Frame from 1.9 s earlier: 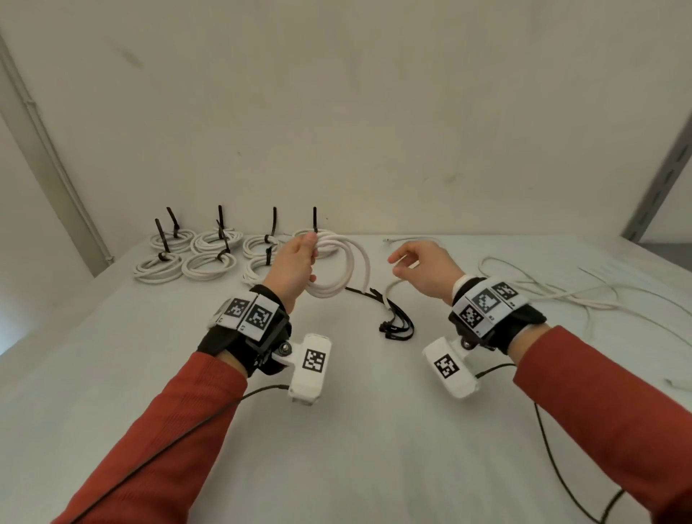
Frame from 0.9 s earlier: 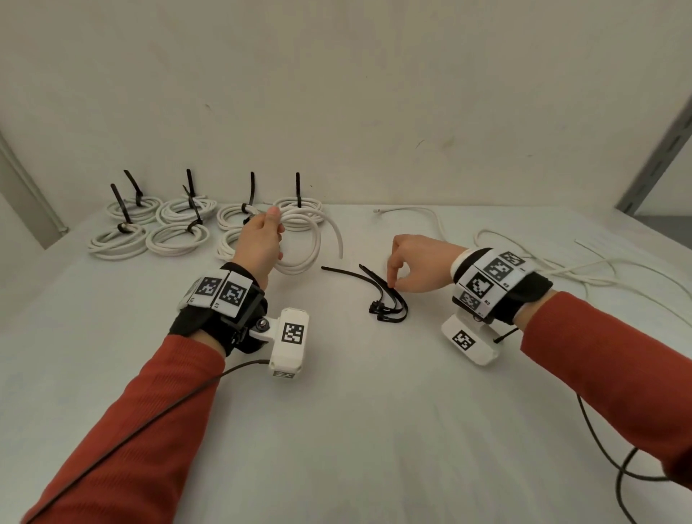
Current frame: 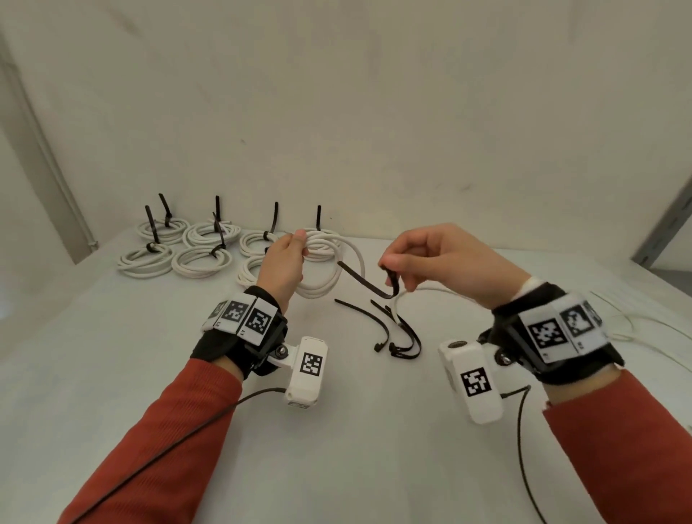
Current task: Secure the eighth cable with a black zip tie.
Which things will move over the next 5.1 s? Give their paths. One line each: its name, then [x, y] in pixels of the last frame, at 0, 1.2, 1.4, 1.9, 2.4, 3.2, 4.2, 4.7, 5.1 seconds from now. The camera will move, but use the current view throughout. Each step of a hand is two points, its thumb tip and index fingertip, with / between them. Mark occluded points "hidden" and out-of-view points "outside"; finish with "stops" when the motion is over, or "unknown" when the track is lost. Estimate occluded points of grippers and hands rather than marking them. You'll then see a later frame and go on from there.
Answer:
white cable: [319, 266] [369, 271] [373, 273] [376, 275] [382, 269] [378, 275] [386, 265] stops
black zip tie: [373, 286] [372, 225] [380, 224] [374, 221] [378, 214] [363, 239] [368, 205] [372, 205] [373, 203]
left hand: [299, 228]/[309, 248] [385, 243]/[370, 255] [382, 239]/[380, 260] [371, 224]/[377, 246] [377, 215]/[380, 250] [373, 231]/[371, 249] [366, 203]/[386, 241] stops
right hand: [385, 262]/[381, 268] [386, 207]/[378, 219] [392, 214]/[388, 226] [379, 224]/[383, 214] [381, 221]/[385, 208] [371, 219]/[370, 205] [385, 213]/[387, 203] stops

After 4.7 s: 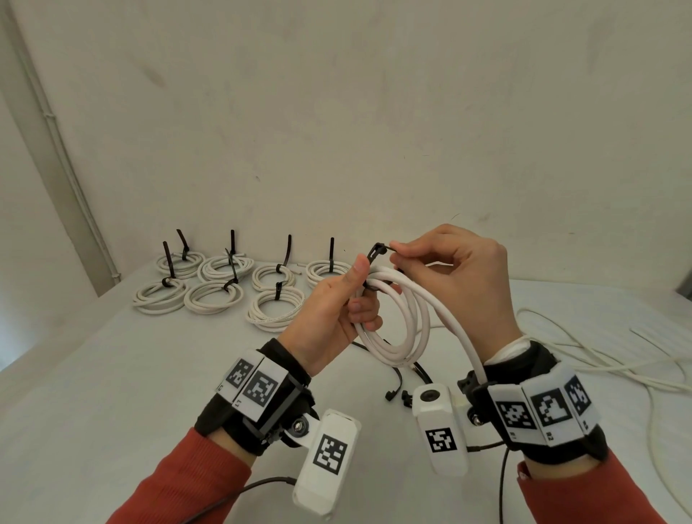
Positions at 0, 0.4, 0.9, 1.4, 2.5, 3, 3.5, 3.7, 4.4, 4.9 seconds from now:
white cable: [394, 318] [396, 318] [390, 324] [382, 315] [313, 267] [324, 279] [336, 282] [346, 288] [339, 287] [335, 291]
black zip tie: [374, 257] [375, 255] [368, 268] [372, 264] [323, 258] [341, 244] [335, 224] [343, 227] [332, 225] [330, 234]
left hand: [369, 253]/[396, 288] [374, 256]/[394, 289] [374, 267]/[388, 296] [377, 266]/[378, 281] [318, 239]/[322, 246] [326, 238]/[333, 250] [332, 239]/[341, 255] [342, 245]/[349, 262] [334, 242]/[338, 267] [327, 248]/[335, 264]
right hand: [391, 256]/[394, 248] [392, 254]/[393, 245] [384, 261]/[377, 244] [399, 263]/[396, 208] [331, 292]/[332, 302] [372, 268]/[365, 256] [356, 286]/[374, 253] [354, 287]/[372, 265] [361, 273]/[349, 283] [349, 298]/[347, 277]

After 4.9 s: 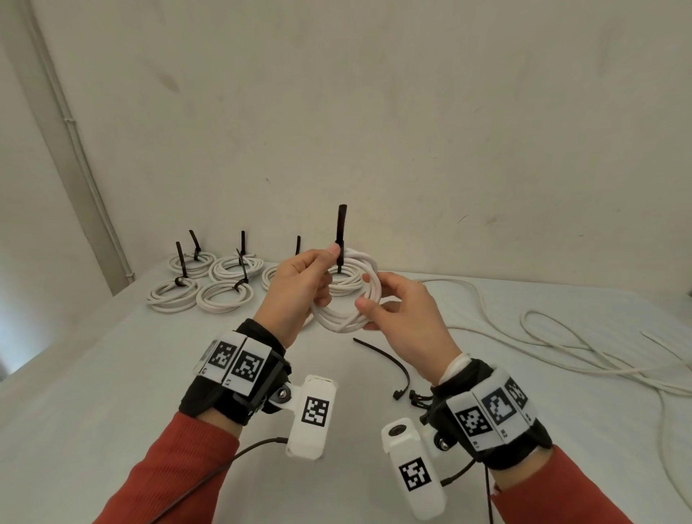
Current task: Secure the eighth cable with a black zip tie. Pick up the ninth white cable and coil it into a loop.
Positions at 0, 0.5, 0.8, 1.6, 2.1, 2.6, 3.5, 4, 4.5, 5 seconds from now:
white cable: [345, 291] [364, 306] [355, 308] [353, 313] stops
black zip tie: [341, 234] [357, 263] [344, 278] [342, 281] stops
white cable: [578, 358] [578, 358] [578, 358] [578, 370] [680, 314] outside hidden outside outside outside
left hand: [336, 248]/[345, 264] [331, 299]/[335, 293] [329, 316]/[333, 319] [409, 285]/[403, 287] [569, 279]/[556, 283] [466, 38]/[459, 66] [373, 151]/[367, 142] outside/[179, 35] [209, 21]/[229, 49] [199, 26]/[210, 54]
right hand: [358, 298]/[356, 277] [378, 307]/[389, 305] [369, 309]/[373, 305] [545, 362]/[544, 349] [587, 280]/[585, 283] outside [556, 89]/[524, 114] [477, 180]/[468, 202] [459, 204]/[466, 195] [351, 262]/[340, 289]

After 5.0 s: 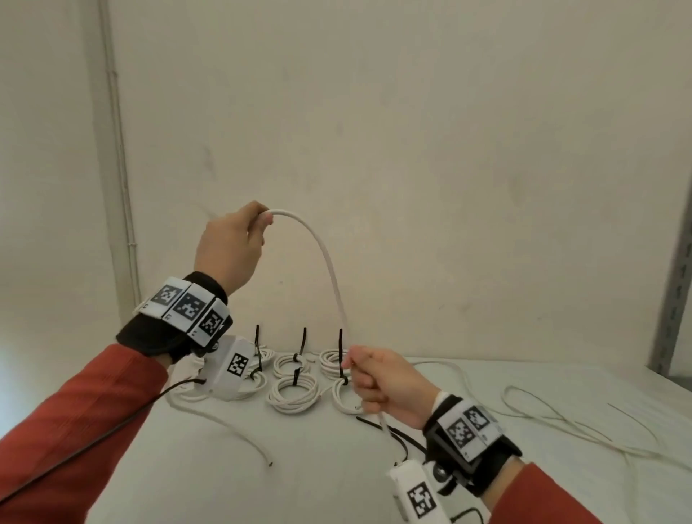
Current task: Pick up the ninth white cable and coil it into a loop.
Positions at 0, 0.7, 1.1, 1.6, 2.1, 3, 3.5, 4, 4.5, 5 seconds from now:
white cable: [276, 212] [369, 249] [395, 346] [352, 334] [363, 250] [376, 345] [362, 324] [358, 320] [371, 317] [466, 273]
left hand: [265, 212]/[267, 222] [293, 279]/[289, 274] [305, 372]/[329, 358] [321, 328]/[317, 326] [268, 261]/[280, 245] [304, 328]/[329, 326] [343, 302]/[362, 310] [337, 280]/[331, 313] [355, 286]/[354, 315] [335, 345]/[336, 339]
right hand: [353, 344]/[347, 364] [500, 265]/[482, 253] [403, 264]/[401, 268] [360, 332]/[370, 348] [443, 258]/[428, 289] [388, 317]/[388, 330] [387, 266]/[402, 321] [388, 270]/[362, 313] [406, 274]/[394, 304] [510, 253]/[500, 249]

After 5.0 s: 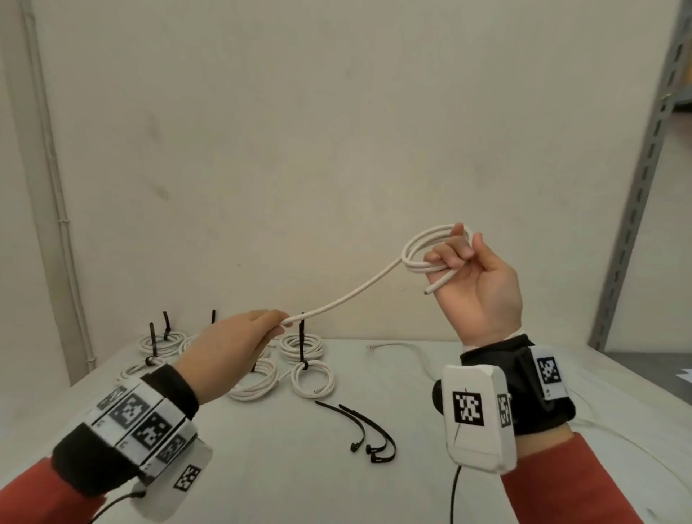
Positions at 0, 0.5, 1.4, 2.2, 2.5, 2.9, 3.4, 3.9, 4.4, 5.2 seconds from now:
white cable: [424, 254] [392, 257] [332, 322] [328, 332] [327, 340] [332, 339] [344, 346] [331, 349] [329, 344] [321, 364]
left hand: [286, 329]/[290, 323] [297, 375]/[333, 358] [301, 303]/[325, 298] [307, 294]/[315, 321] [305, 320]/[322, 329] [304, 304]/[323, 334] [330, 355]/[333, 319] [318, 351]/[318, 329] [305, 352]/[318, 340] [298, 363]/[316, 347]
right hand: [468, 234]/[458, 229] [369, 260]/[372, 255] [362, 269]/[366, 321] [351, 282]/[335, 320] [356, 298]/[336, 332] [364, 299]/[343, 330] [368, 300]/[351, 329] [356, 302]/[338, 338] [348, 296]/[334, 336] [326, 360]/[342, 349]

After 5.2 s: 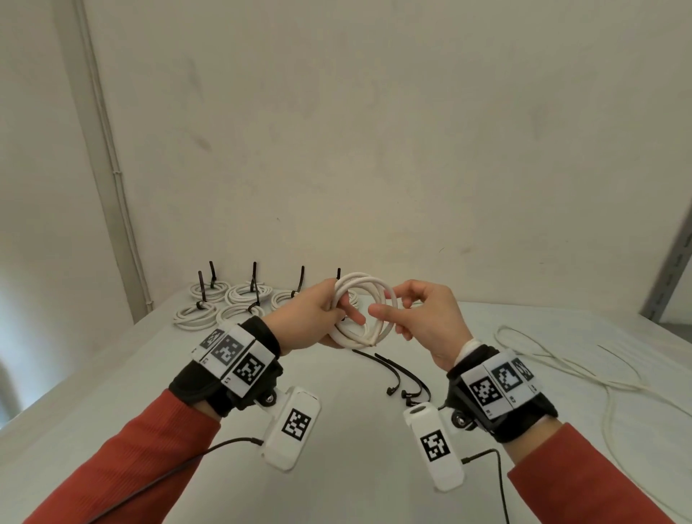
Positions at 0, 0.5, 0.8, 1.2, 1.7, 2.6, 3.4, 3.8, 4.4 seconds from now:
white cable: [362, 310] [365, 308] [361, 331] [365, 335] [383, 339] [365, 263] [373, 299] [377, 325] [371, 331]
left hand: [340, 308]/[358, 294] [350, 320]/[354, 311] [369, 304]/[364, 320] [368, 295]/[369, 312] [365, 312]/[373, 328] [339, 267]/[349, 263] [351, 300]/[350, 254] [366, 294]/[375, 293] [358, 304]/[367, 287]
right hand: [368, 306]/[383, 297] [379, 287]/[365, 297] [365, 300]/[366, 305] [368, 304]/[366, 306] [376, 294]/[373, 308] [410, 273]/[414, 273] [392, 294]/[379, 294] [392, 310]/[380, 312] [390, 313]/[394, 313]

